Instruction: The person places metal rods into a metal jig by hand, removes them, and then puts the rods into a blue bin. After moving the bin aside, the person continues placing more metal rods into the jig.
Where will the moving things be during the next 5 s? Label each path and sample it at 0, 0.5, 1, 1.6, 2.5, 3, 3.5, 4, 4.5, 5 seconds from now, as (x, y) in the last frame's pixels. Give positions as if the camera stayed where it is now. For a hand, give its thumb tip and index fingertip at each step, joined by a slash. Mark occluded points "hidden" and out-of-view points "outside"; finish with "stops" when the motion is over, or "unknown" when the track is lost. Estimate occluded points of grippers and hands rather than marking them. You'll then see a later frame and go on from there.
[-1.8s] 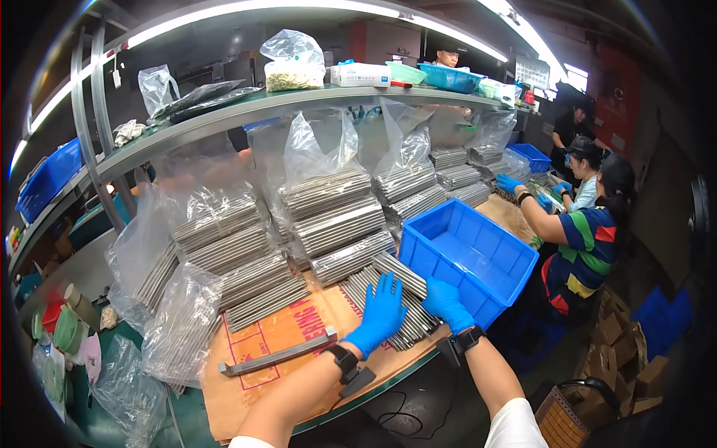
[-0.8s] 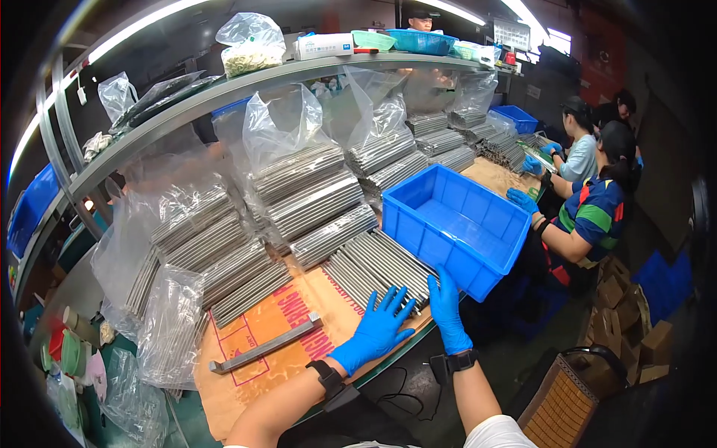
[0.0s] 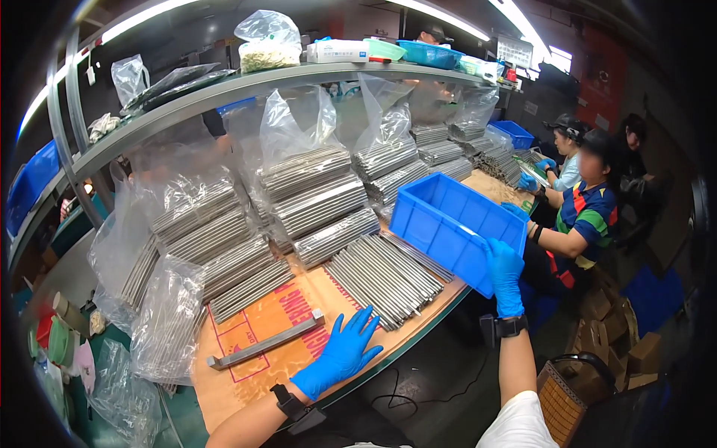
blue plastic bin: (457, 230) (462, 234) (474, 228) (445, 231) (444, 238) stops
bundle of metal rods: (252, 290) (252, 290) (252, 290) (252, 290) (256, 304) (269, 303) (267, 301) (265, 310) stops
left hand: (381, 347)/(376, 317) (367, 359)/(364, 329) (352, 368)/(347, 340) (341, 388)/(334, 360) (291, 372)/(286, 352) (296, 361)/(284, 341) unknown
right hand: (481, 248)/(486, 243) (470, 259)/(471, 259) (482, 259)/(483, 254) (457, 257)/(463, 243) (270, 308)/(275, 292) (280, 271)/(284, 264) (275, 290)/(272, 287) (277, 298)/(270, 294) (276, 342)/(274, 335) (274, 344)/(271, 337)

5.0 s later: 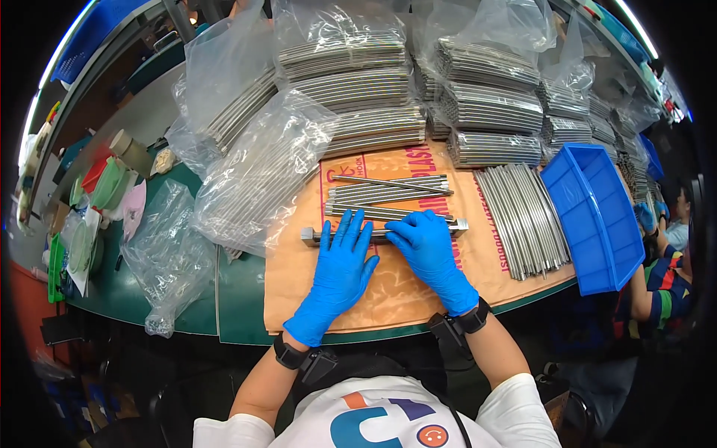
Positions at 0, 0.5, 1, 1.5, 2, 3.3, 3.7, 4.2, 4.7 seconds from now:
left hand: (375, 259)/(369, 222) (376, 258)/(370, 220) (376, 260)/(374, 230) (380, 266)/(380, 237) unknown
right hand: (390, 237)/(391, 227) (391, 236)/(393, 228) (393, 240)/(394, 234) (411, 169)/(404, 161) (395, 236)/(393, 225) (403, 210)/(402, 203) (395, 236)/(395, 227) (391, 234)/(392, 226) (395, 217)/(396, 210)

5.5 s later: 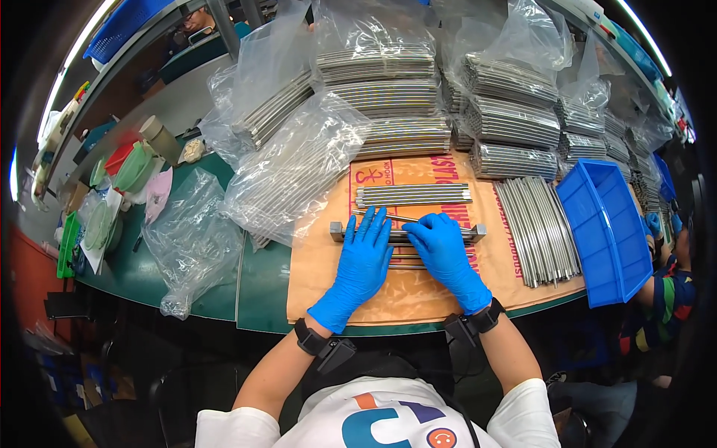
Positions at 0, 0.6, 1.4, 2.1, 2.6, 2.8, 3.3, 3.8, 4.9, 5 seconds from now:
left hand: (390, 249)/(387, 220) (388, 250)/(387, 232) (373, 246)/(386, 213) (374, 247)/(386, 216) (387, 250)/(391, 233) (386, 254)/(390, 240) (376, 247)/(390, 219) (373, 243)/(388, 215) (381, 248)/(394, 226) (379, 247)/(396, 221)
right hand: (409, 237)/(406, 227) (408, 234)/(409, 226) (409, 238)/(407, 228) (403, 238)/(401, 229) (408, 234)/(408, 230) (430, 206)/(432, 204) (422, 234)/(419, 228) (417, 236)/(416, 230) (425, 220)/(425, 217) (422, 230)/(421, 226)

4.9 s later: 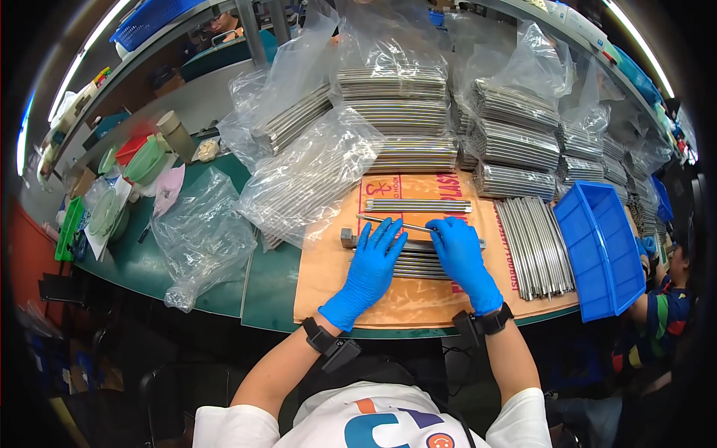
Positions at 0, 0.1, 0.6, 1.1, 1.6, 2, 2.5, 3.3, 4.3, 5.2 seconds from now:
left hand: (388, 257)/(402, 236) (386, 255)/(404, 232) (382, 256)/(397, 230) (394, 258)/(399, 242) (395, 259)/(402, 238) (391, 258)/(403, 229) (395, 257)/(401, 232) (402, 262)/(405, 244) (391, 257)/(398, 233) (398, 259)/(403, 238)
right hand: (431, 233)/(431, 229) (427, 242)/(427, 237) (422, 247)/(423, 240) (421, 242)/(422, 237) (434, 224)/(435, 222) (421, 247)/(421, 240) (420, 249)/(421, 242) (436, 223)/(438, 220) (416, 248)/(417, 239) (428, 227)/(427, 223)

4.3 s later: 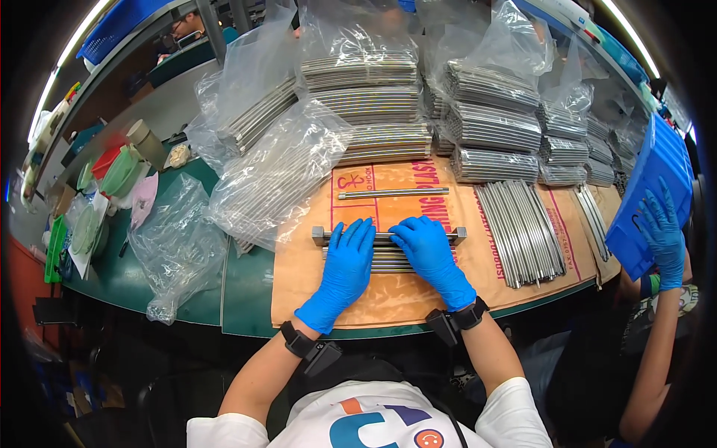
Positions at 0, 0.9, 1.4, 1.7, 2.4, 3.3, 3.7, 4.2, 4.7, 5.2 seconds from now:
left hand: (369, 252)/(374, 227) (375, 254)/(379, 232) (376, 255)/(378, 228) (374, 254)/(376, 229) (378, 255)/(377, 231) (375, 257)/(378, 232) (374, 257)/(376, 235) (369, 278)/(367, 244) (367, 274)/(368, 252) (354, 260)/(352, 240)
right hand: (394, 241)/(394, 232) (406, 219)/(404, 214) (393, 239)/(392, 232) (390, 241)/(389, 234) (414, 216)/(408, 209) (398, 240)/(395, 232) (397, 251)/(394, 236) (397, 276)/(402, 245) (390, 275)/(395, 259) (368, 271)/(378, 252)

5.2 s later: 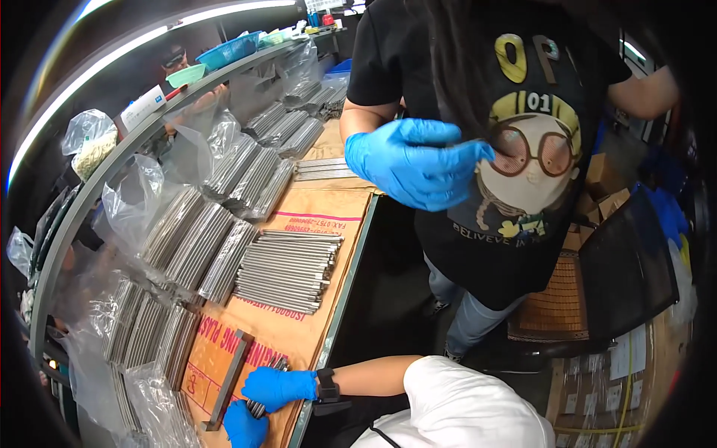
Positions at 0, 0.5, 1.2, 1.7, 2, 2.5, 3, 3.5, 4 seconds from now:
metal jig bar: (229, 380) (229, 380) (239, 379) (242, 377) (242, 376) (242, 378) (240, 373) (239, 385) outside
bundle of metal rods: (264, 389) (261, 399) (305, 232) (302, 234) (301, 234) (311, 233) (293, 238) (300, 233) (300, 233)
left hand: (260, 413)/(243, 407) (259, 418)/(244, 407) (224, 415)/(211, 404) (235, 416)/(220, 407) (239, 415)/(223, 406) (240, 416)/(226, 406) (241, 403)/(232, 397) (248, 400)/(247, 404) outside
right hand: (269, 410)/(256, 396) (268, 403)/(260, 398) (312, 238)/(313, 227) (299, 245)/(293, 231) (298, 248)/(286, 235) (305, 243)/(294, 229) (290, 265)/(278, 243) (307, 332)/(291, 323) (304, 337)/(289, 329)

